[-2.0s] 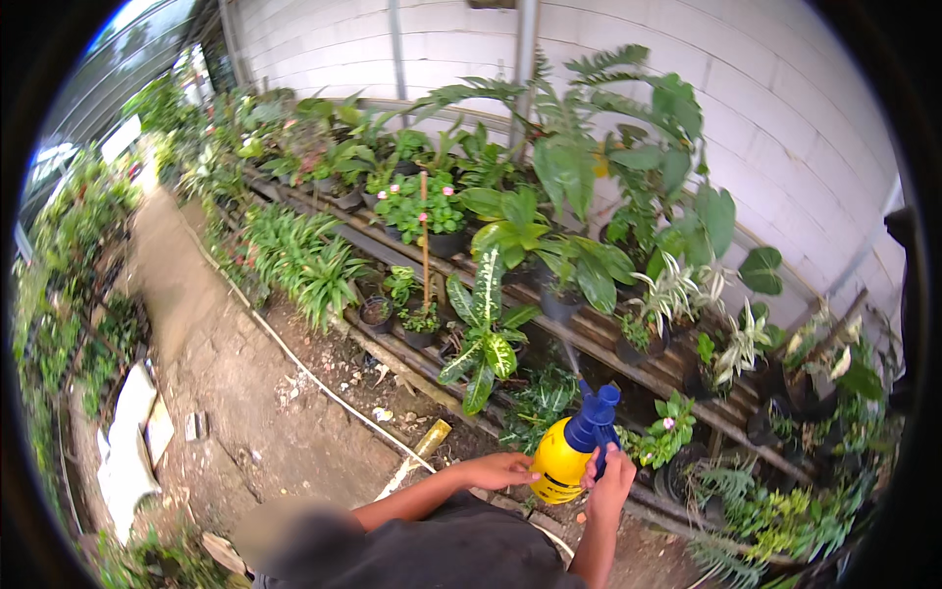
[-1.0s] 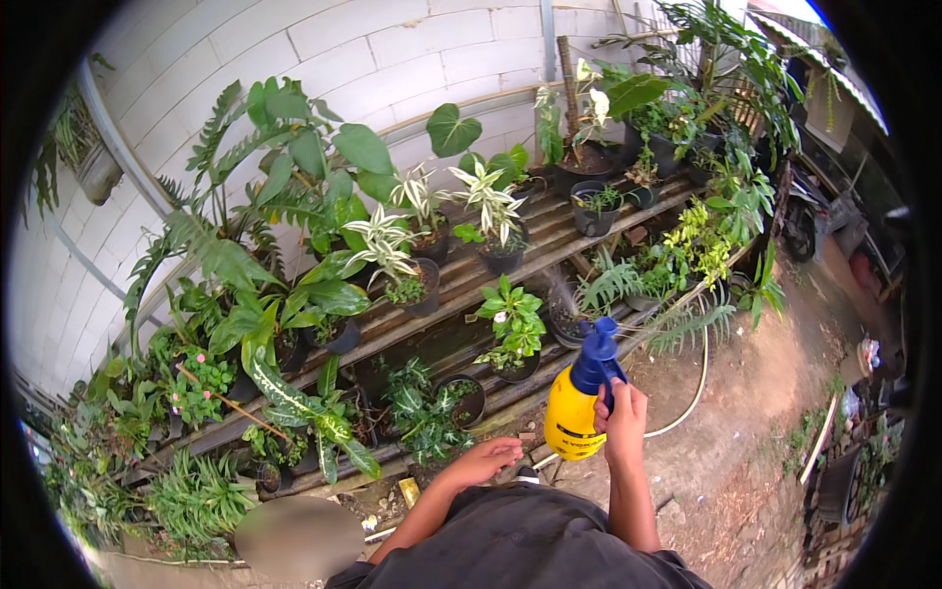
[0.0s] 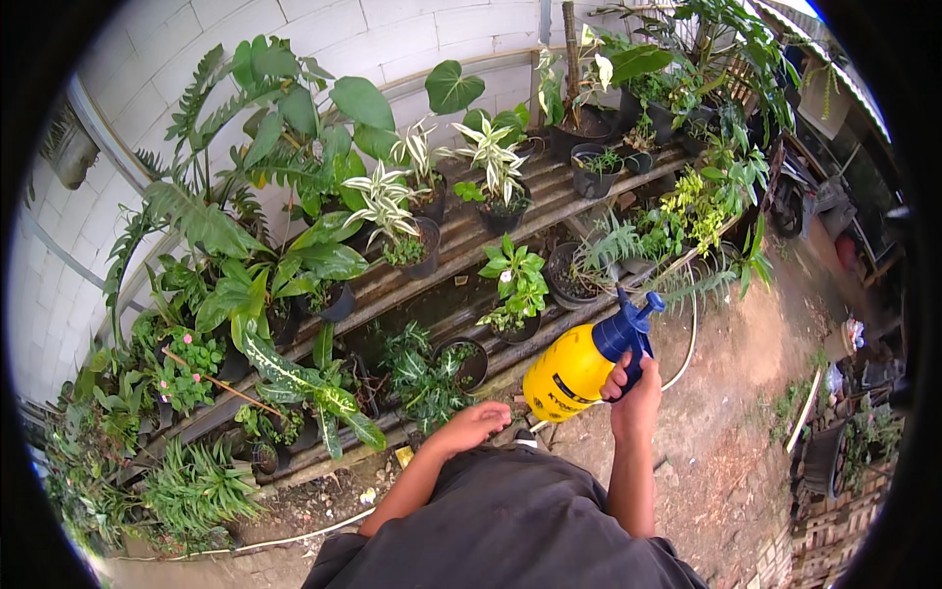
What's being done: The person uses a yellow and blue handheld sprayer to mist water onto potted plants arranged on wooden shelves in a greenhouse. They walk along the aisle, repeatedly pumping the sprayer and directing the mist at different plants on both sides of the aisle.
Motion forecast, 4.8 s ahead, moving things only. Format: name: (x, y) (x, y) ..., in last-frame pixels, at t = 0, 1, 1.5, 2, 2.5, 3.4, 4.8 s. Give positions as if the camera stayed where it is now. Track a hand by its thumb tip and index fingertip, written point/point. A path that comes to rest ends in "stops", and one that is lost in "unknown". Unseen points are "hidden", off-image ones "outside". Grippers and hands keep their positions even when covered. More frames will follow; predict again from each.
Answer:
yellow and blue pump sprayer: (584, 359) (554, 468) (589, 434) (650, 415) (675, 336) (682, 226) (721, 365)
left hand: (506, 415)/(510, 410) (508, 432)/(517, 431) (541, 391)/(546, 391) (623, 394)/(619, 393) (631, 396)/(624, 380) (646, 266)/(631, 263) (727, 384)/(695, 358)
right hand: (641, 356)/(623, 363) (578, 461)/(570, 480) (602, 425)/(595, 442) (665, 409)/(654, 428) (694, 335)/(684, 356) (702, 217)/(701, 238) (740, 339)/(739, 358)

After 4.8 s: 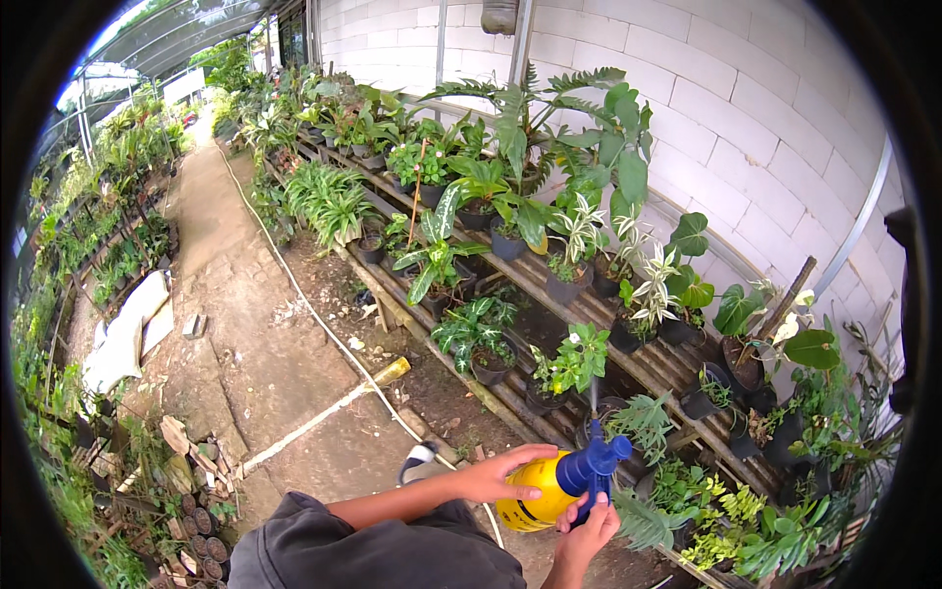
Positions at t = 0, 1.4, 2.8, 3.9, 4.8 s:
yellow and blue pump sprayer: (558, 482) (478, 302) (438, 250) (453, 247) (458, 334)
left hand: (539, 496)/(557, 453) (484, 320)/(492, 283) (439, 256)/(451, 233) (438, 259)/(437, 227) (450, 305)/(440, 292)
right hand: (594, 493)/(573, 507) (496, 309)/(484, 317) (462, 253)/(450, 261) (482, 246)/(466, 258) (475, 321)/(468, 341)

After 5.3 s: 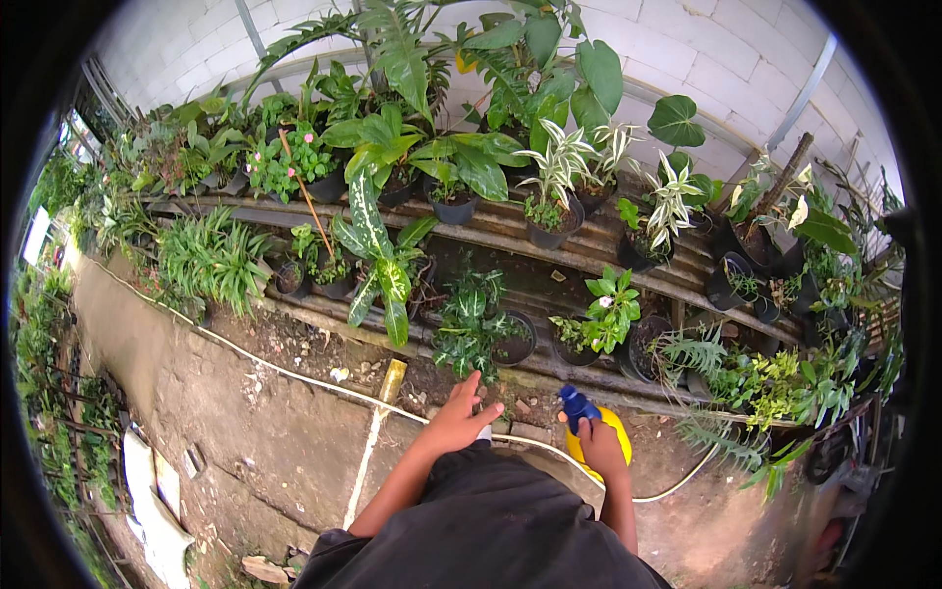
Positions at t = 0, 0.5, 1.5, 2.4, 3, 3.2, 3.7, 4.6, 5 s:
yellow and blue pump sprayer: (593, 431) (555, 392) (578, 383) (521, 359) (510, 413) (506, 427) (518, 355) (528, 358) (528, 402)
left hand: (501, 407)/(476, 374) (524, 413)/(518, 374) (540, 419)/(539, 371) (503, 406)/(476, 338) (499, 417)/(488, 382) (492, 432)/(481, 403) (498, 430)/(490, 393) (511, 421)/(496, 361) (507, 424)/(493, 370)
right hand: (582, 421)/(588, 432) (595, 402)/(580, 423) (605, 391)/(585, 405) (558, 366)/(532, 382) (518, 392)/(523, 416) (511, 396)/(521, 420) (576, 351)/(553, 368) (591, 350)/(569, 370) (571, 346)/(559, 376)

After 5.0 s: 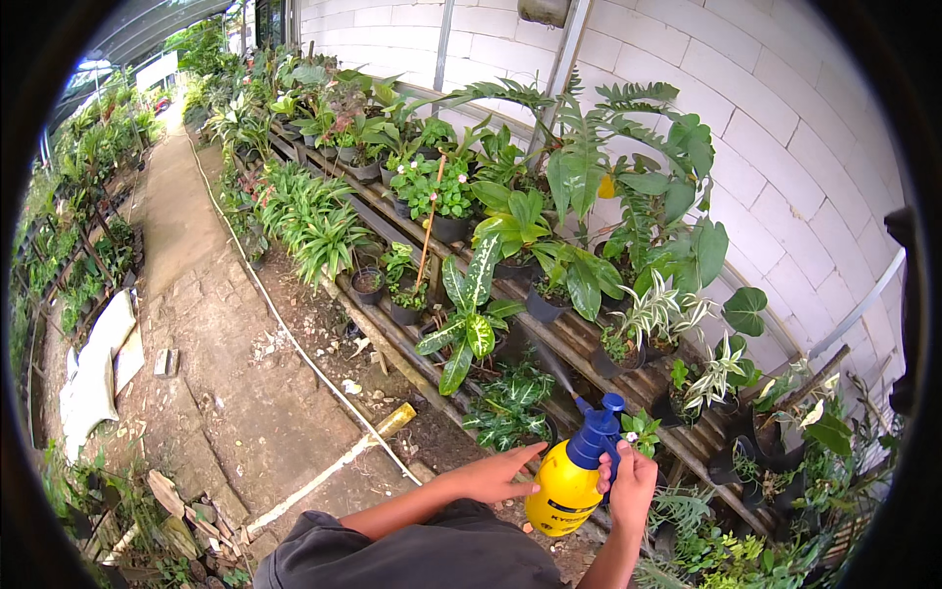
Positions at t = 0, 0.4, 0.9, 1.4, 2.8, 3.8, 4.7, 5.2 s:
yellow and blue pump sprayer: (574, 473) (582, 435) (561, 460) (558, 431) (554, 435) (517, 500) (578, 532) (532, 564)
left hand: (539, 488)/(544, 442) (539, 466)/(532, 421) (518, 460)/(506, 428) (506, 454)/(496, 424) (538, 459)/(554, 403) (530, 493)/(529, 469) (572, 517)/(552, 487) (542, 537)/(520, 523)
right hand: (627, 441)/(606, 462) (628, 441)/(605, 454) (605, 432)/(587, 452) (602, 405)/(585, 426) (543, 459)/(542, 455) (514, 461)/(520, 449) (649, 490)/(627, 511) (527, 544)/(527, 539)

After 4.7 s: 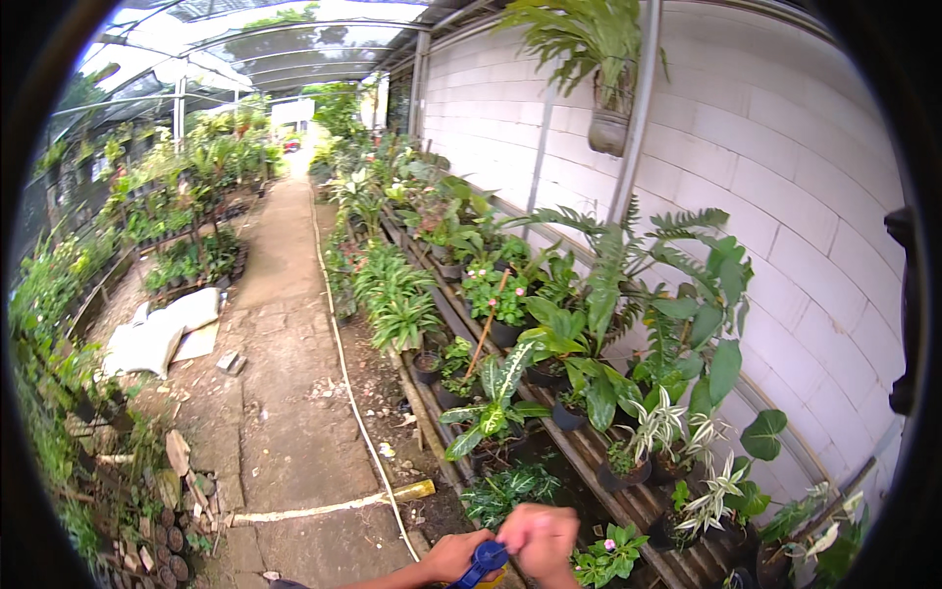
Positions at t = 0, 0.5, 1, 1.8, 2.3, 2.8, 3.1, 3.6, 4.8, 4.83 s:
yellow and blue pump sprayer: (483, 568) outside outside outside outside outside outside outside outside outside
left hand: (499, 572)/(493, 542) (469, 586)/(456, 568) outside/(473, 580) outside/(466, 582) outside/(481, 579) outside/(485, 573) stops
right hand: (527, 519)/(513, 543) (435, 557)/(442, 561) (442, 574)/(454, 550) (436, 581)/(442, 563) (501, 559)/(505, 536) (532, 562)/(509, 576) (474, 560)/(476, 543) (599, 574)/outside (465, 571)/(470, 573) (470, 570)/(472, 574)

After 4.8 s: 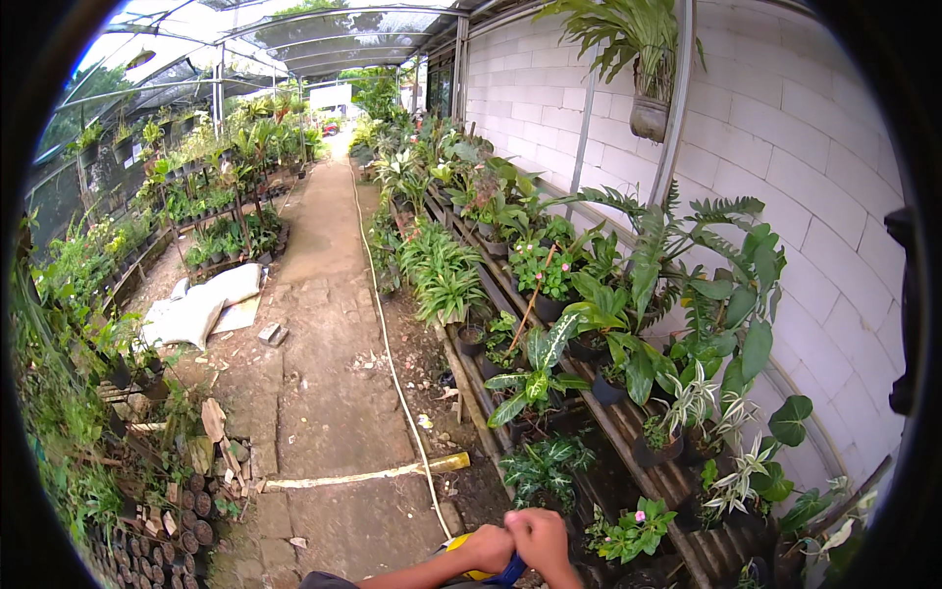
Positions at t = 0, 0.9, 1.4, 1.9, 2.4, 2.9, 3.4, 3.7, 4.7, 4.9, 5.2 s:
yellow and blue pump sprayer: (497, 568) (494, 570) (484, 564) (503, 556) (487, 564) (482, 570) (504, 557) (493, 561) (514, 523) (546, 519) (547, 527)
left hand: (530, 564)/(530, 532) (519, 566)/(513, 535) (511, 563)/(505, 535) (516, 564)/(512, 534) (510, 564)/(500, 538) (506, 562)/(505, 538) (512, 566)/(511, 537) (504, 563)/(501, 539) (540, 516)/(522, 496) (567, 513)/(543, 493) (551, 521)/(551, 492)
right hand: (513, 519)/(513, 526) (519, 530)/(515, 548) (488, 510)/(503, 502) (598, 503)/(577, 498) (520, 525)/(513, 548) (486, 530)/(486, 520) (585, 509)/(573, 516) (508, 528)/(505, 529) (532, 530)/(533, 530) (549, 530)/(524, 539) (572, 516)/(554, 536)

